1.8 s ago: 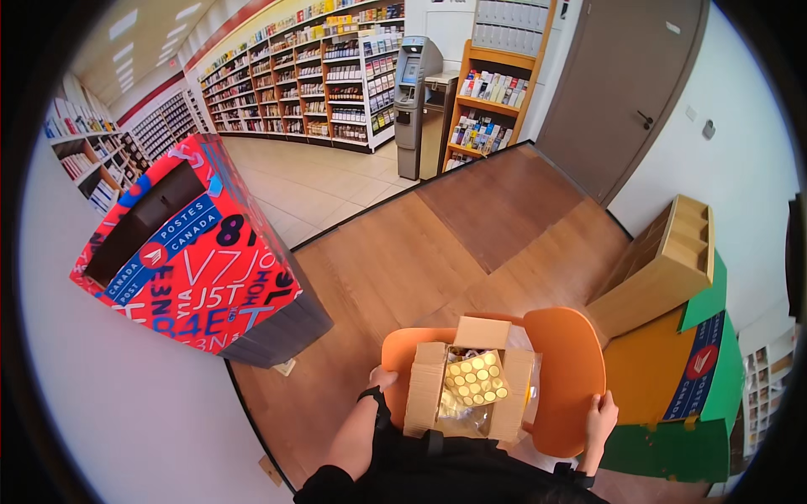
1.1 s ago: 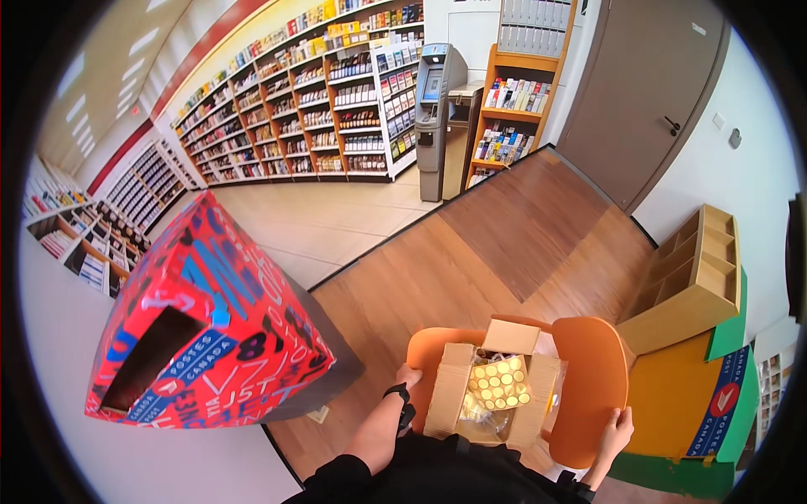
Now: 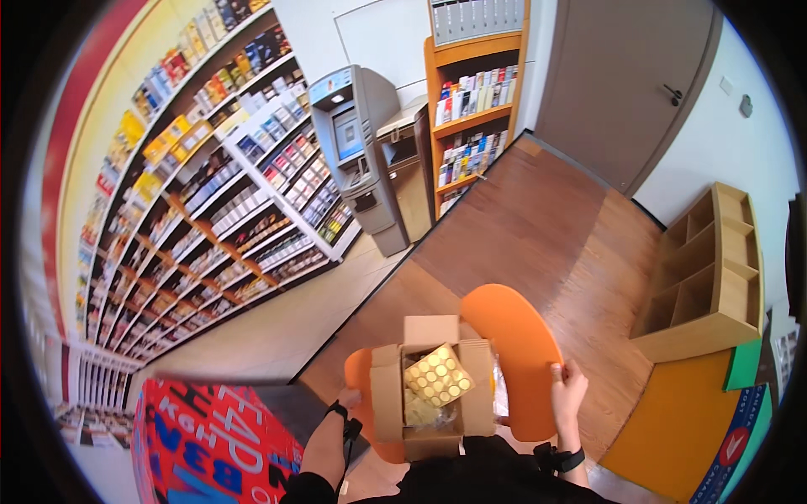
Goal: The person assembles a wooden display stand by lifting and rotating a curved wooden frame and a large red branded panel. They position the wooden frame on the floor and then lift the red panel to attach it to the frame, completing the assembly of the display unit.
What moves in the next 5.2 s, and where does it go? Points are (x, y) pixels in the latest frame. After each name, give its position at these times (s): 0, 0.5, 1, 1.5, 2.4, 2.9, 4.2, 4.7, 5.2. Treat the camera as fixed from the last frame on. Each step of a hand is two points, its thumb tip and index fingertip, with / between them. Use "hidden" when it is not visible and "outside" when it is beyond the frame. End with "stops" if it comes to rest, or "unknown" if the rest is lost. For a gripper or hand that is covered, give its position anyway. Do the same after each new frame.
orange chair with an open cardboard box: (469, 375) (412, 298) (390, 283) (381, 283) (509, 324) stops
left hand: (361, 391)/(361, 394) (347, 361)/(348, 361) (338, 347)/(339, 351) (346, 353)/(349, 358) (479, 311)/(477, 317) (493, 284)/(491, 292) (611, 215)/(608, 223) (641, 216)/(639, 223) (670, 184)/(667, 188)
right hand: (558, 366)/(562, 376) (474, 272)/(478, 273) (436, 255)/(441, 256) (421, 261)/(424, 258) (652, 380)/(654, 383) (630, 374)/(625, 386) (679, 378)/(671, 385) (740, 323)/(737, 341) (727, 330)/(726, 342)

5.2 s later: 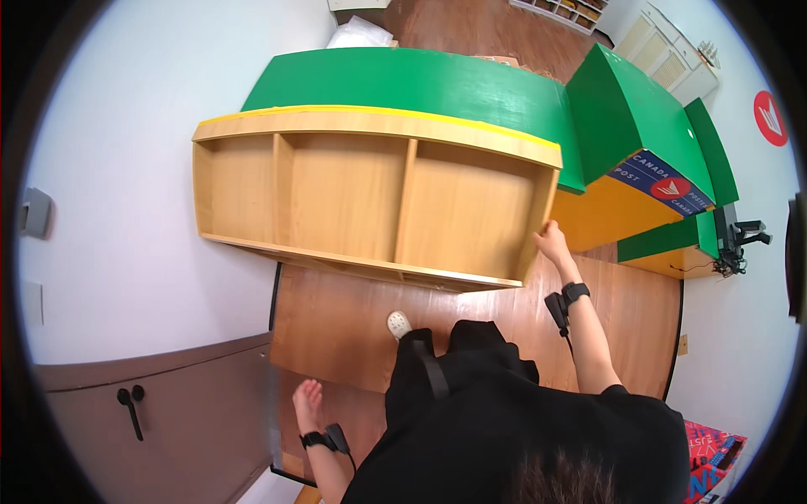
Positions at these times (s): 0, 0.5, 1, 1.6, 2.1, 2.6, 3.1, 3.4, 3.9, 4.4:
wooden shelf unit with yellow trim: (366, 202) (366, 202) (366, 205) (364, 204) (373, 218) (359, 221) (360, 218) (369, 221) (372, 211) (372, 211)
left hand: (302, 383)/(308, 380) (310, 287)/(316, 286) (359, 260)/(358, 263) (363, 266)/(365, 265) (345, 280)/(344, 277) (326, 276)/(331, 273) (334, 280)/(340, 275) (346, 292)/(349, 281) (349, 280)/(352, 274) (372, 279)/(380, 279)
right hand: (534, 231)/(545, 224) (553, 203)/(578, 186) (546, 172)/(543, 147) (549, 173)/(548, 151) (553, 216)/(558, 194) (541, 207)/(544, 182) (545, 198)/(544, 178) (551, 203)/(549, 180) (548, 197)/(553, 175) (554, 200)/(558, 178)

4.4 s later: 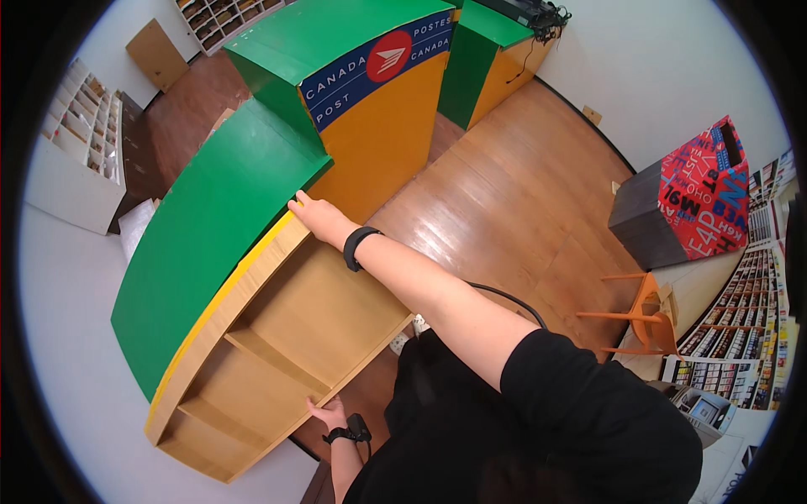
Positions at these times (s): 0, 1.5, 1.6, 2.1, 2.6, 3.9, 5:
wooden shelf unit with yellow trim: (262, 346) (272, 356) (274, 358) (273, 360) (279, 337) (346, 266) (421, 213)
left hand: (306, 397)/(311, 387) (395, 330)/(395, 324) (401, 331)/(400, 328) (414, 338)/(412, 336) (407, 328)/(405, 327) (457, 250)/(450, 254) (507, 220)/(500, 224)
right hand: (316, 219)/(297, 204) (320, 232)/(296, 211) (324, 229)/(292, 209) (366, 269)/(357, 273) (355, 251)/(348, 253) (417, 166)/(414, 168) (489, 133)/(483, 132)

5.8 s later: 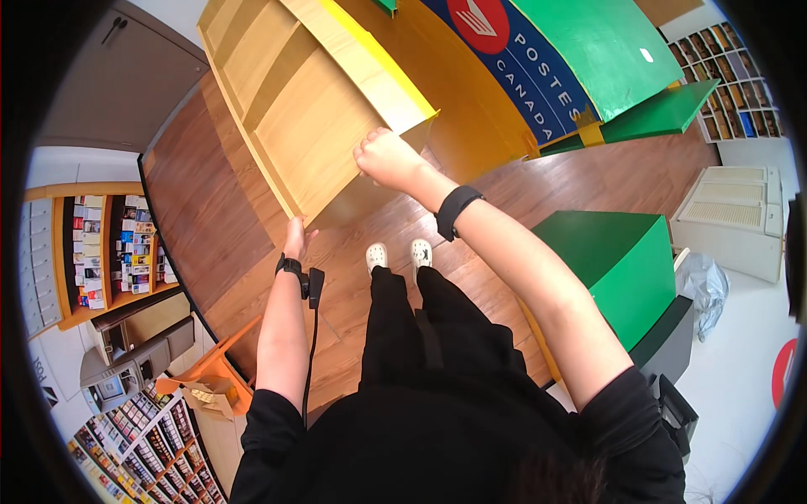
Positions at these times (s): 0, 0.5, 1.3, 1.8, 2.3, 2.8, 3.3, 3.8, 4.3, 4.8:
wooden shelf unit with yellow trim: (309, 101) (294, 79) (324, 87) (330, 100) (303, 92) (319, 109) (329, 110) (331, 114) (361, 137) (384, 156)
left hand: (303, 217)/(308, 213) (300, 215)/(305, 215) (281, 204)/(289, 205) (280, 205)/(289, 202) (264, 216)/(275, 214) (266, 208)/(275, 208) (280, 220)/(290, 216) (277, 220)/(285, 218) (303, 243)/(310, 243) (326, 262)/(335, 260)
right hand: (370, 174)/(372, 160) (389, 119)/(415, 72) (375, 112)/(402, 88) (372, 105)/(396, 91) (358, 127)/(380, 110) (352, 118)/(373, 99) (372, 128)/(394, 110) (378, 125)/(394, 114) (405, 155)/(422, 142) (432, 176)/(451, 160)

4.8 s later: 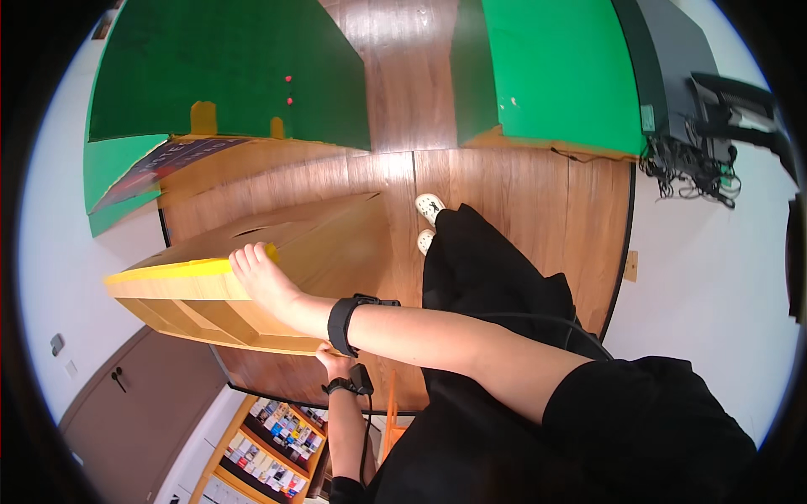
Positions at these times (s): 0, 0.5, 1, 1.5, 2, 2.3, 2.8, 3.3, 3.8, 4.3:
wooden shelf unit with yellow trim: (246, 280) (257, 294) (280, 297) (283, 291) (297, 300) (292, 303) (309, 308) (320, 298) (336, 307) (351, 298)
left hand: (327, 341)/(331, 333) (330, 346)/(331, 338) (347, 350)/(353, 343) (370, 352)/(370, 343) (370, 354)/(370, 342) (365, 346)/(366, 334) (390, 360)/(394, 348) (389, 355)/(393, 353) (409, 355)/(411, 351) (421, 358)/(423, 351)
right hand: (252, 273)/(243, 251) (263, 282)/(256, 261) (291, 292)/(283, 268) unknown

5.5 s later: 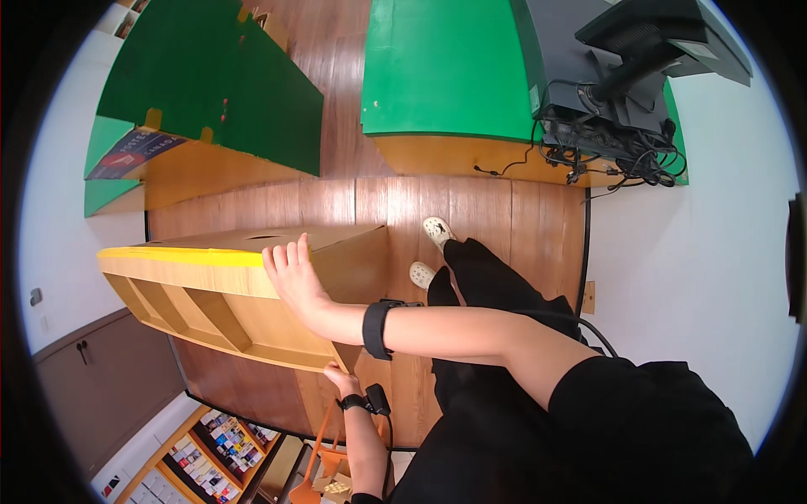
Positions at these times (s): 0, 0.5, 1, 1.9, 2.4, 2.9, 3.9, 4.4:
wooden shelf unit with yellow trim: (240, 292) (237, 300) (243, 288) (267, 280) (288, 300) (311, 309) (337, 290) (358, 278)
left hand: (335, 362)/(337, 366) (337, 377)/(342, 369) (337, 376)/(338, 372) (368, 366)/(368, 361) (375, 357)/(375, 352) (411, 362)/(413, 363) (419, 372)/(424, 369) (432, 371)/(434, 363)
right hand: (285, 272)/(274, 247) (300, 317)/(286, 293) (305, 298)/(293, 271) (341, 265)/(328, 233) (362, 260)/(343, 217) (422, 269)/(407, 228) (441, 272)/(432, 238) (458, 264)/(449, 236)

